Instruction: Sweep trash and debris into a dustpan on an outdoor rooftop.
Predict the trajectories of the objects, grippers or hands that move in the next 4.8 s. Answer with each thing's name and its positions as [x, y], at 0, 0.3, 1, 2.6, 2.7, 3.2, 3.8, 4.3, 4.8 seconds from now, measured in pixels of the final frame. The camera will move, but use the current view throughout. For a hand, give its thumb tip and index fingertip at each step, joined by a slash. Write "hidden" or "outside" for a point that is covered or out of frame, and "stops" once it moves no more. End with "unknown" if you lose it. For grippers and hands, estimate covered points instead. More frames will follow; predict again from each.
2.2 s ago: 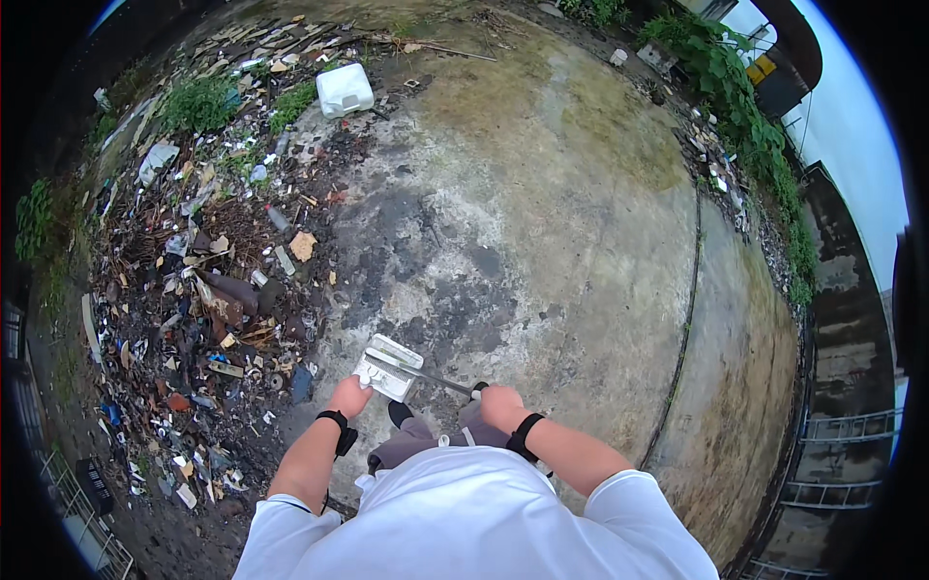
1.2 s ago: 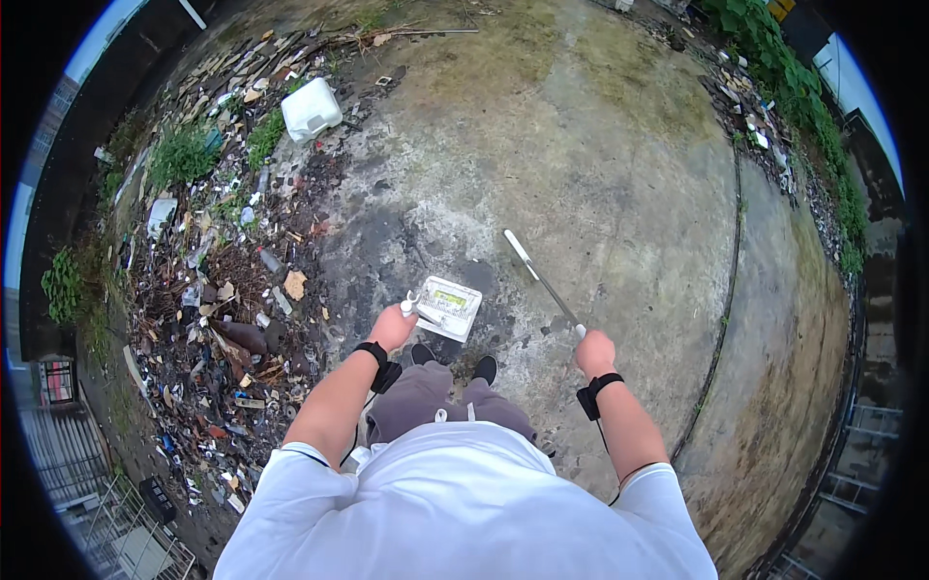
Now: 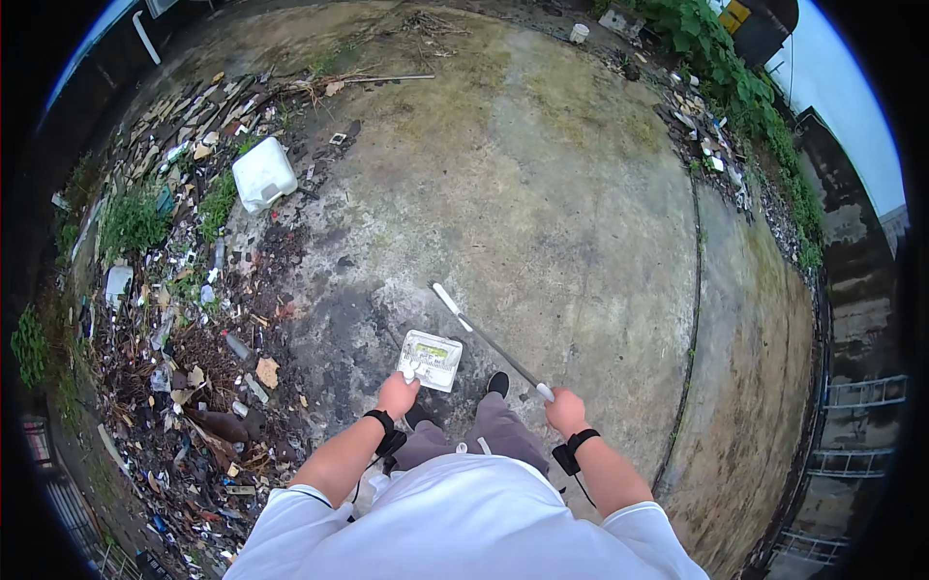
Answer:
white long-handled dustpan: [430, 361] [438, 339] [470, 248] [544, 171] [552, 168] [568, 136] [527, 88] [496, 75] [528, 60]
white broom with metal handle: [464, 322] [525, 293] [544, 227] [582, 157] [597, 153] [659, 175] [585, 114] [583, 95] [609, 98]
left hand: [417, 380]/[407, 382] [418, 353]/[411, 352] [454, 257]/[443, 260] [529, 172]/[518, 176] [535, 162]/[523, 167] [543, 124]/[532, 129] [496, 83]/[493, 87] [481, 74]/[475, 79] [494, 47]/[492, 49]
right hand: [547, 403]/[551, 397] [573, 361]/[575, 358] [610, 278]/[609, 280] [645, 207]/[641, 204] [645, 206]/[643, 205] [655, 214]/[655, 216] [579, 125]/[585, 124] [618, 121]/[620, 122] [597, 108]/[599, 107]

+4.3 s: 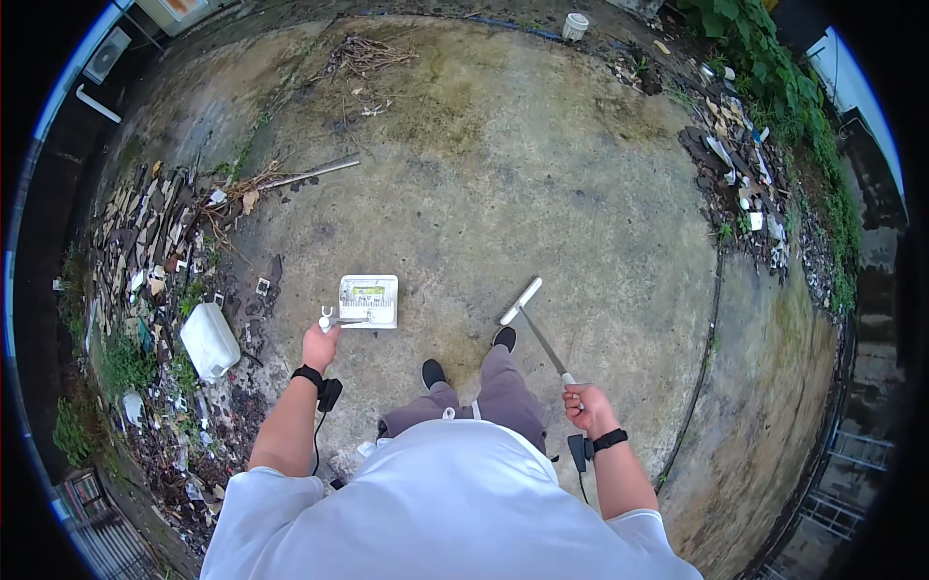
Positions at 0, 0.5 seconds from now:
white long-handled dustpan: [367, 302] [418, 252]
white broom with metal handle: [521, 309] [578, 286]
left hand: [337, 327]/[334, 331] [340, 277]/[337, 284]
right hand: [566, 384]/[568, 387] [546, 328]/[549, 329]

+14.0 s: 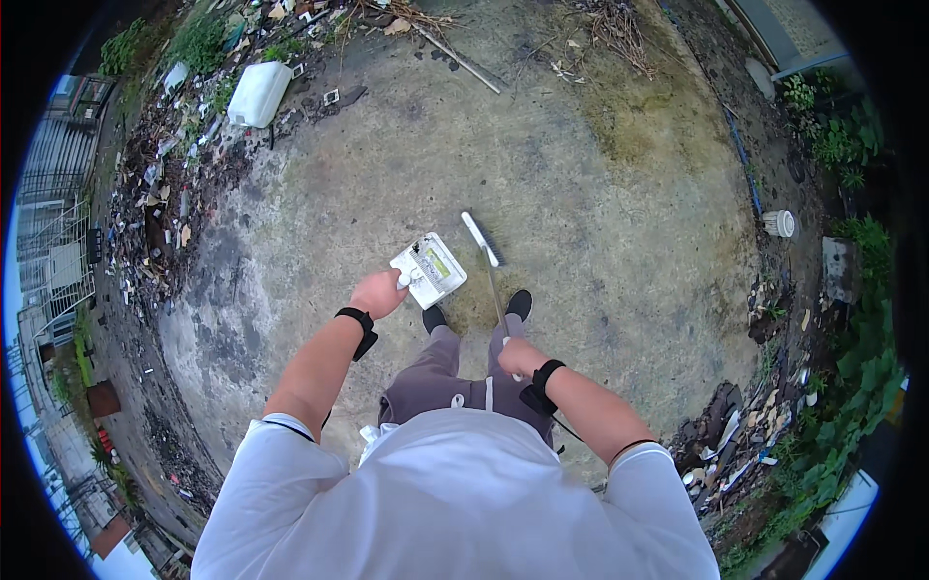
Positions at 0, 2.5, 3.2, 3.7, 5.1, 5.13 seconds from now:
white long-handled dustpan: [428, 270] [384, 256] [350, 288] [361, 291] [355, 294] [355, 295]
white broom with metal handle: [485, 252] [542, 237] [389, 283] [472, 268] [417, 281] [428, 278]
left hand: [404, 286]/[397, 284] [332, 299]/[326, 295] [333, 315]/[333, 310] [340, 322]/[337, 317] [331, 319]/[329, 312] [331, 317]/[329, 311]
right hand: [507, 371]/[509, 368] [532, 328]/[536, 324] [445, 386]/[447, 380] [475, 360]/[477, 361] [463, 398]/[468, 386] [468, 396]/[473, 385]

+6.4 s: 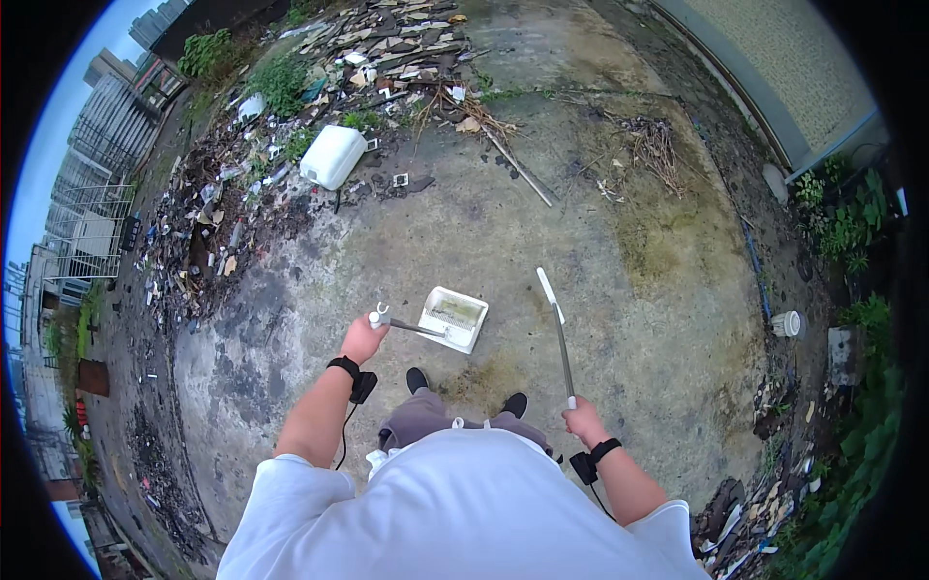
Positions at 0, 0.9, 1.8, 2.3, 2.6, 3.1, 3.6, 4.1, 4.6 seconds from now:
white long-handled dustpan: [451, 320] [438, 86] [426, 75] [356, 87] [248, 157] [169, 263] [173, 398] [193, 468] [197, 488]
white broom with metal handle: [559, 310] [371, 160] [376, 85] [345, 114] [294, 194] [222, 254] [195, 299] [179, 365] [165, 405]
left hand: [387, 325]/[378, 323] [311, 183]/[306, 191] [322, 166]/[317, 171] [291, 164]/[286, 170] [230, 203]/[234, 201] [186, 296]/[189, 299] [185, 405]/[188, 411] [207, 477]/[212, 481] [208, 508]/[213, 511]
right hand: [565, 411]/[566, 406] [413, 224]/[418, 226] [386, 142]/[393, 140] [365, 169]/[379, 162] [332, 211]/[336, 211] [250, 230]/[253, 228] [210, 281]/[210, 278] [181, 333]/[180, 332] [164, 383]/[163, 381]

